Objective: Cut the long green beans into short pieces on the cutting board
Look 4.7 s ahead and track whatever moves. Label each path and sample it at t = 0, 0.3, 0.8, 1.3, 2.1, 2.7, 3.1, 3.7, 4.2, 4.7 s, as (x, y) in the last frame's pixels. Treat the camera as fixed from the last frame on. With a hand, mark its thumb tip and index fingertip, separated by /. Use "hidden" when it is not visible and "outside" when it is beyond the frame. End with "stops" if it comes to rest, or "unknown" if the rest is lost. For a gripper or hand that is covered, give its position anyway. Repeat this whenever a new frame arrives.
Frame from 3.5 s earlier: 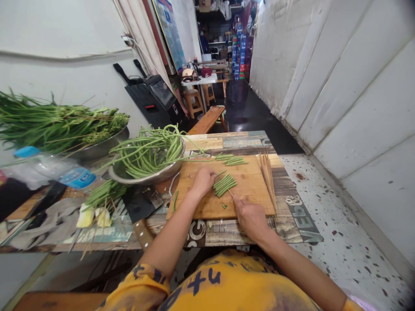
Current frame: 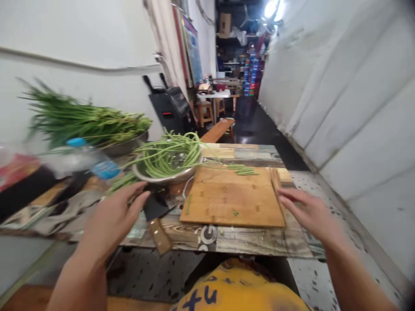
bunch of cut green bean pieces: (242, 169) (242, 169) (242, 169) (245, 171) (251, 174) (256, 189) (248, 188) stops
thin bamboo skewer: hidden hidden hidden hidden hidden hidden (276, 171) (278, 157) (278, 156) (298, 156)
long uncut green bean: hidden (210, 166) (210, 166) (210, 166) (211, 171) (214, 178) (206, 176) (193, 179) (215, 181) (215, 181)
left hand: (151, 195)/(151, 186) (231, 188)/(233, 189) (243, 163)/(239, 162) unknown

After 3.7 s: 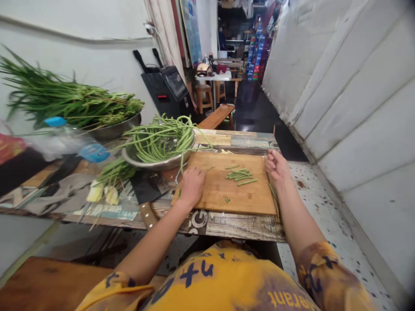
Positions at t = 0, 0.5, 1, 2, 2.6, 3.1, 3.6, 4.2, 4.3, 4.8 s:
thin bamboo skewer: (273, 143) (273, 142) (294, 143) (249, 207) (247, 206) (258, 208) (255, 207) (252, 207) stops
long uncut green bean: (182, 164) (205, 166) stops
short green bean piece: hidden hidden hidden (241, 190) (243, 191) (248, 183) (247, 188) stops
left hand: (205, 177)/(207, 177) (269, 198)/(266, 198) (280, 195)/(278, 196) (236, 193)/(239, 194) (236, 191)/(238, 193) (242, 181)/(240, 183) (242, 189)/(242, 193) stops
right hand: (271, 150)/(270, 152) (272, 150)/(269, 152) (294, 146)/(289, 148) (256, 224)/(249, 214) (255, 223)/(248, 213) (266, 225)/(258, 213) (263, 225)/(256, 213) (260, 225)/(251, 213) stops

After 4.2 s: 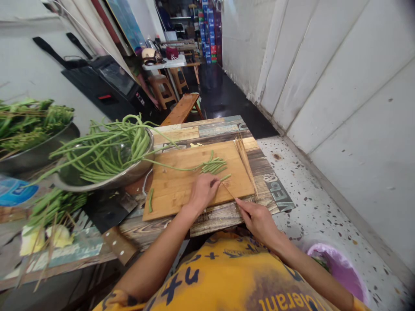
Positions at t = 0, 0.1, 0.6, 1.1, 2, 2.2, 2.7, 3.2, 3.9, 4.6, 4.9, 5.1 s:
thin bamboo skewer: (231, 194) (231, 194) (232, 194) (231, 194) (229, 193) (232, 195) (230, 190) (236, 191) (232, 191) (231, 190) (228, 186) (229, 187)
short green bean piece: (224, 179) (224, 179) (224, 178) (225, 178) (223, 177) (224, 177) (231, 184) (234, 189) (231, 189) (228, 186) (224, 178) (227, 183)
left hand: (219, 181)/(220, 183) (219, 181)/(220, 183) (219, 181)/(220, 183) (218, 181)/(219, 184) (218, 180)/(219, 183) (218, 181)/(219, 183) (226, 186)/(227, 189) (215, 174)/(217, 175) (215, 176)/(217, 178) (215, 176)/(218, 178) (215, 177)/(218, 179) (212, 171)/(216, 172)
right hand: (242, 208)/(232, 200) (242, 209)/(233, 200) (242, 210)/(233, 200) (242, 209)/(233, 200) (238, 204)/(231, 198) (246, 213)/(237, 205) (241, 204)/(234, 197) (247, 208)/(239, 199) (244, 208)/(236, 200) (240, 202)/(235, 203) (233, 193)/(230, 195) (238, 198)/(233, 197)

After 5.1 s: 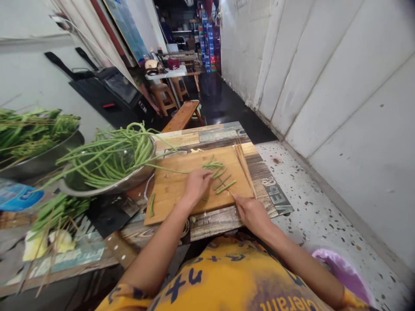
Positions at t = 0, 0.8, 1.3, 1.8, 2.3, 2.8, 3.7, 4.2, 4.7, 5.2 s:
short green bean piece: (219, 175) (219, 177) (219, 177) (219, 177) (219, 176) (220, 179) (225, 185) (223, 185) (223, 183) (222, 177)
right hand: (237, 202)/(233, 201) (245, 213)/(237, 204) (242, 212)/(235, 204) (242, 212)/(235, 204) (240, 207)/(235, 205) (237, 202)/(232, 200) (243, 209)/(237, 201) (242, 208)/(235, 202) (240, 205)/(234, 203) (233, 196)/(230, 198)

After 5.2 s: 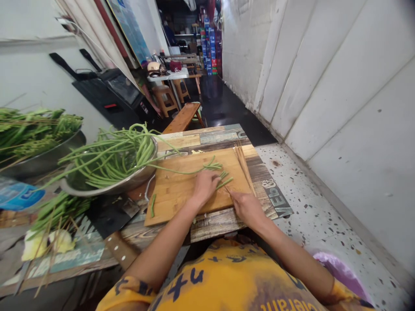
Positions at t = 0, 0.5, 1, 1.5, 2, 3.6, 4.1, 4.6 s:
thin bamboo skewer: (228, 189) (228, 189) (230, 190) (238, 195) (234, 197) (226, 189) (229, 192) (232, 194)
short green bean piece: (225, 184) (226, 181) (228, 187) (236, 193) (232, 195) (223, 185) (228, 190) (231, 193)
short green bean piece: (224, 181) (224, 179) (227, 185) (235, 191) (231, 192) hidden hidden hidden
short green bean piece: (222, 178) (224, 178) (225, 183) (233, 189) (229, 190) hidden hidden hidden
short green bean piece: (222, 175) (223, 176) (223, 182) (232, 187) (228, 189) hidden hidden hidden
short green bean piece: hidden hidden hidden (221, 177) (222, 177) (220, 177) (224, 183) (226, 186)
left hand: (218, 177)/(219, 179) (218, 178)/(222, 181) (207, 167)/(212, 168) (217, 180)/(218, 182) (215, 181)/(217, 183) (216, 181)/(218, 184) (209, 173)/(212, 174) (212, 177)/(215, 177)
right hand: (234, 197)/(230, 199) (236, 200)/(230, 195) (241, 204)/(235, 199) (252, 215)/(244, 205) (247, 216)/(239, 206) (237, 201)/(230, 195) (242, 207)/(236, 199) (246, 212)/(238, 203)

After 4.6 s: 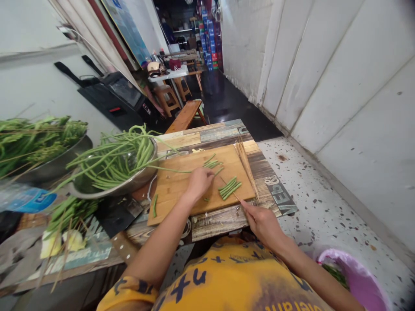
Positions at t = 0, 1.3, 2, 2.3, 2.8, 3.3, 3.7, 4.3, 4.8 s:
thin bamboo skewer: (233, 193) (226, 185) (231, 188) (231, 190) (230, 190) (229, 190) (229, 190) (227, 186) (226, 183)
short green bean piece: (232, 191) (223, 180) (230, 186) (229, 187) (228, 188) (228, 188) (227, 187) (224, 183) (224, 180)
short green bean piece: (219, 171) (219, 172) (224, 178) (223, 179) hidden hidden hidden hidden hidden
right hand: (247, 211)/(240, 201) (237, 199)/(231, 194) (243, 204)/(237, 197) (243, 206)/(237, 197) (242, 206)/(236, 199) (242, 205)/(236, 200) (241, 205)/(235, 199) (239, 199)/(234, 194) (238, 195)/(233, 190)

